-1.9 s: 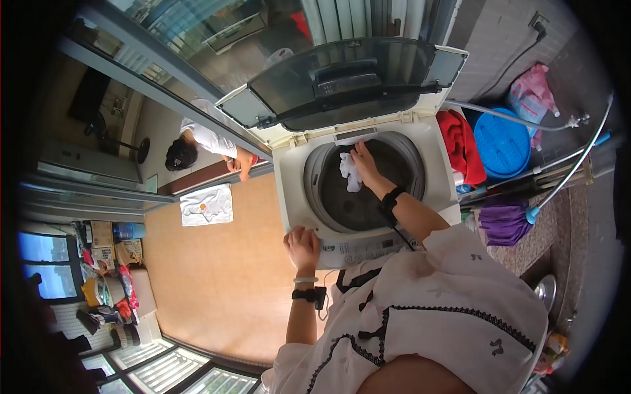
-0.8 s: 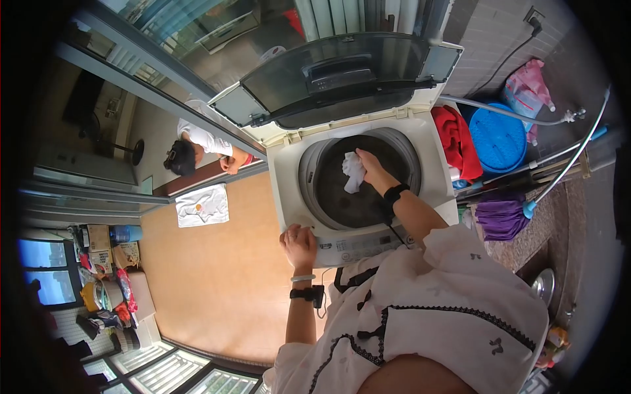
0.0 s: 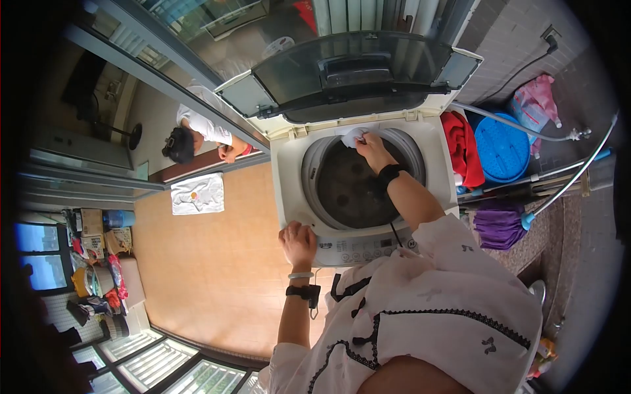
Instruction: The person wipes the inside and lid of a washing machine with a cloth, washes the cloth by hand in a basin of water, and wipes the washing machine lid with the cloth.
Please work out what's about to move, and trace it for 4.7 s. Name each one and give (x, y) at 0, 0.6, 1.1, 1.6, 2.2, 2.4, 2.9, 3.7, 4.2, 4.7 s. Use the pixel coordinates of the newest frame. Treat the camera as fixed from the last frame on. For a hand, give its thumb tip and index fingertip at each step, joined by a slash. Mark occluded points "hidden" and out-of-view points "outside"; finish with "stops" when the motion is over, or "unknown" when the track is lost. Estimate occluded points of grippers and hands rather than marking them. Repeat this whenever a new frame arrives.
white cloth: (352, 138) (346, 137) (423, 141) (465, 140) (458, 234) (424, 232) (319, 223) (306, 204) hidden hidden
left hand: (309, 228)/(308, 226) (309, 228)/(307, 226) (310, 227)/(307, 226) (307, 228)/(306, 227) (307, 228)/(306, 227) (306, 228)/(305, 226) (288, 232)/(282, 220) (300, 203)/(302, 188) (294, 173)/(295, 155) (298, 221)/(303, 217)
right hand: (358, 137)/(359, 140) (348, 139)/(346, 138) (422, 142)/(426, 143) (479, 129)/(479, 112) (449, 195)/(432, 184) (437, 210)/(422, 203) (323, 211)/(311, 201) (330, 201)/(327, 193) (414, 119)/(408, 96) (337, 21)/(364, 35)

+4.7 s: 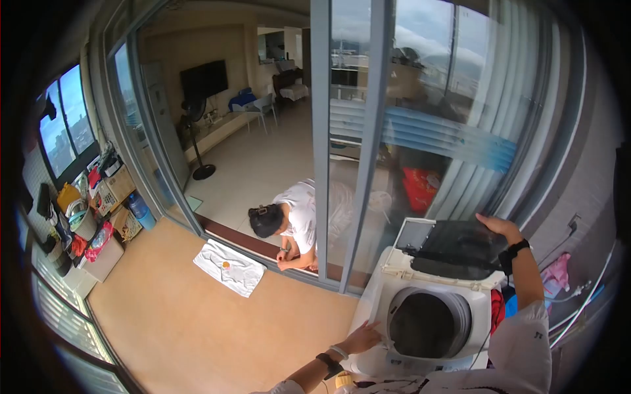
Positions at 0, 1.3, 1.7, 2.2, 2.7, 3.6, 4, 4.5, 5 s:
white cloth: hidden (346, 359) (352, 350) (346, 349) (358, 334) (431, 305) (499, 276) (478, 261) (428, 254)
folding washing machine lid: (454, 250) (448, 310) (442, 324) (446, 322) (452, 291) (462, 267) (462, 267) (449, 269) (452, 269)
left hand: (376, 339)/(379, 338) (330, 353)/(340, 349) (337, 345)/(348, 338) (331, 345)/(341, 337) (345, 328)/(353, 321) (428, 311)/(427, 302) (416, 293)/(413, 277) (401, 257)/(388, 243) (397, 256)/(387, 242)
right hand: (477, 212)/(479, 224) (454, 306)/(458, 306) (443, 325)/(446, 326) (441, 337)/(449, 326) (447, 302)/(453, 296) (441, 320)/(444, 302) (500, 279)/(503, 270) (479, 272)/(481, 261) (437, 267)/(434, 258)

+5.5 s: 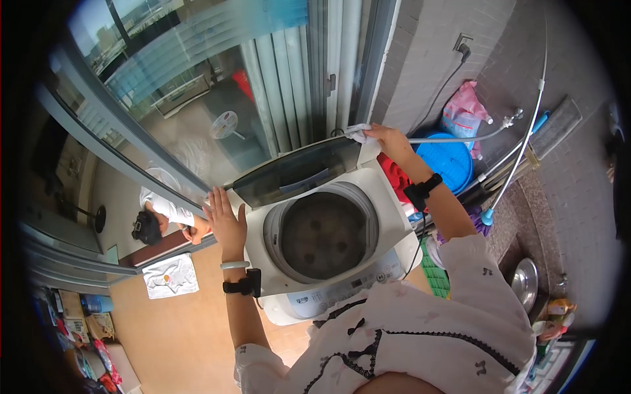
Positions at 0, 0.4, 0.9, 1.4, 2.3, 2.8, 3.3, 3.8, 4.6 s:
white cloth: (359, 133) (398, 124) (289, 164) (204, 204) (309, 160) (318, 160) (292, 163) (213, 184) (231, 202)
folding washing machine lid: (299, 170) (300, 172) (299, 171) (293, 173) (296, 174) (297, 180) (292, 183) (271, 187) (266, 199)
left hand: (240, 204)/(220, 185) (239, 207)/(219, 187) (237, 211)/(219, 187) (222, 237)/(194, 221) (235, 209)/(232, 209) (274, 202)/(270, 200) (230, 214)/(213, 217) (227, 202)/(210, 202) (231, 211)/(209, 205)
right hand: (381, 136)/(367, 126) (408, 123)/(404, 112) (301, 170)/(291, 158) (209, 205)/(201, 197) (336, 162)/(318, 153) (343, 163)/(324, 154) (305, 153)/(288, 147) (206, 179)/(205, 181) (240, 197)/(241, 197)

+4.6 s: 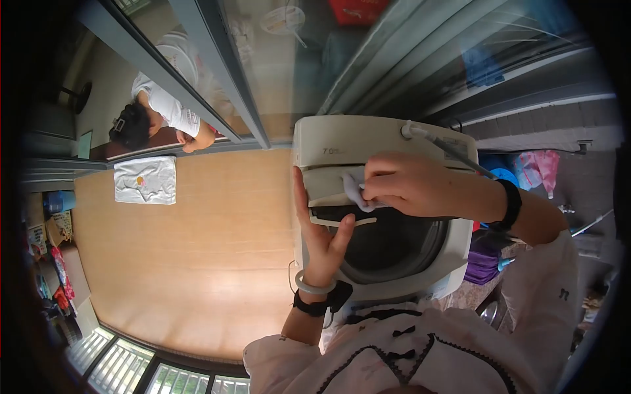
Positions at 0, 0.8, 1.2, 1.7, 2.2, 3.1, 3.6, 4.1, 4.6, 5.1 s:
white cloth: (357, 193) (323, 203) (343, 194) (407, 187) (432, 199) (468, 195) (484, 195) (491, 193) (515, 198) (513, 207)
folding washing machine lid: (399, 200) (413, 203) (412, 202) (417, 208) (411, 206) (421, 205) (426, 198) (419, 198) (423, 188) (396, 188)
left hand: (355, 213)/(296, 172) (345, 214)/(292, 179) (342, 210)/(290, 175) (347, 218)/(296, 180) (341, 213)/(295, 179) (343, 213)/(306, 177) (342, 209)/(314, 176) (327, 208)/(312, 177) (324, 206)/(309, 174) (287, 201)/(272, 176)
right hand: (380, 195)/(385, 197) (338, 207)/(340, 205) (349, 191)/(344, 189) (408, 181)/(398, 171) (440, 205)/(441, 204) (476, 201)/(476, 199) (486, 193)/(485, 190) (497, 197)/(499, 196) (518, 200)/(519, 200) (513, 201)/(512, 199)

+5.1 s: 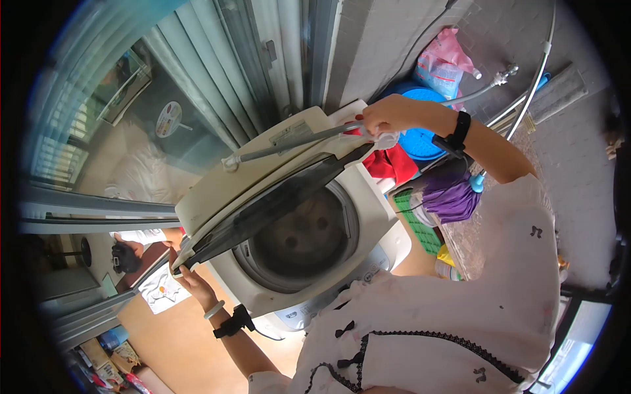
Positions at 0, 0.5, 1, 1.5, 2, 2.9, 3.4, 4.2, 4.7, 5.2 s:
white cloth: (383, 139) (336, 132) (411, 123) (414, 201) (308, 309) (328, 241) (333, 133) (268, 176) (232, 202) (365, 128)
folding washing machine lid: (272, 203) (264, 196) (262, 183) (250, 169) (250, 222) (250, 222) (243, 194) (242, 190) (237, 197) (241, 194)
left hand: (181, 265)/(173, 254) (176, 257)/(170, 247) (171, 254)/(165, 241) (164, 244)/(155, 241) (289, 314)/(286, 284) (281, 281)/(279, 262) (191, 237)/(180, 246) (164, 262)/(163, 241) (157, 252)/(165, 238) (217, 217)/(201, 222)
right hand: (376, 134)/(372, 133) (348, 128)/(342, 127) (407, 116)/(403, 109) (440, 180)/(401, 163) (330, 285)/(313, 280) (336, 231)/(330, 211) (346, 128)/(336, 117) (163, 263)/(156, 257) (252, 193)/(240, 199) (376, 113)/(366, 111)

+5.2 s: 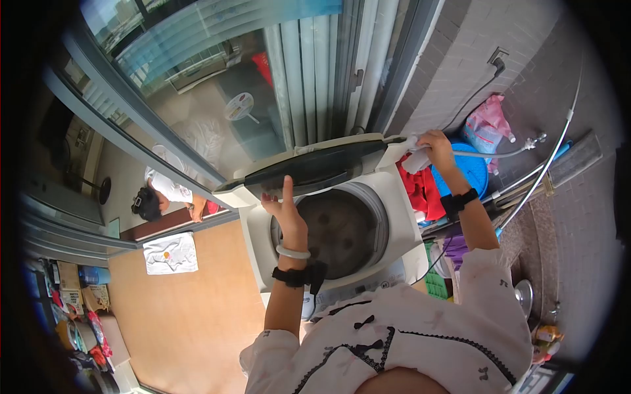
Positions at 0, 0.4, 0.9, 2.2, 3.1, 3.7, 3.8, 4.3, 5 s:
white cloth: (416, 156) (439, 139) (354, 168) (222, 221) (394, 171) (432, 182) (435, 186) (411, 213) (430, 233)
folding washing machine lid: (315, 167) (317, 167) (306, 191) (302, 193) (326, 192) (334, 199) (334, 202) (332, 193) (337, 219)
left hand: (288, 178)/(264, 183) (314, 181)/(305, 162) (307, 207)/(314, 192) (318, 217)/(318, 213) (310, 215)/(316, 204) (315, 225)/(312, 209) (317, 228)/(315, 212) (313, 215)/(310, 198) (314, 220)/(312, 203)
right hand: (427, 146)/(420, 142) (436, 131)/(432, 121) (358, 168)/(351, 166) (225, 216)/(220, 217) (408, 174)/(402, 171) (438, 185)/(434, 179) (438, 180)/(434, 171) (397, 202)/(397, 184) (416, 215)/(419, 217)

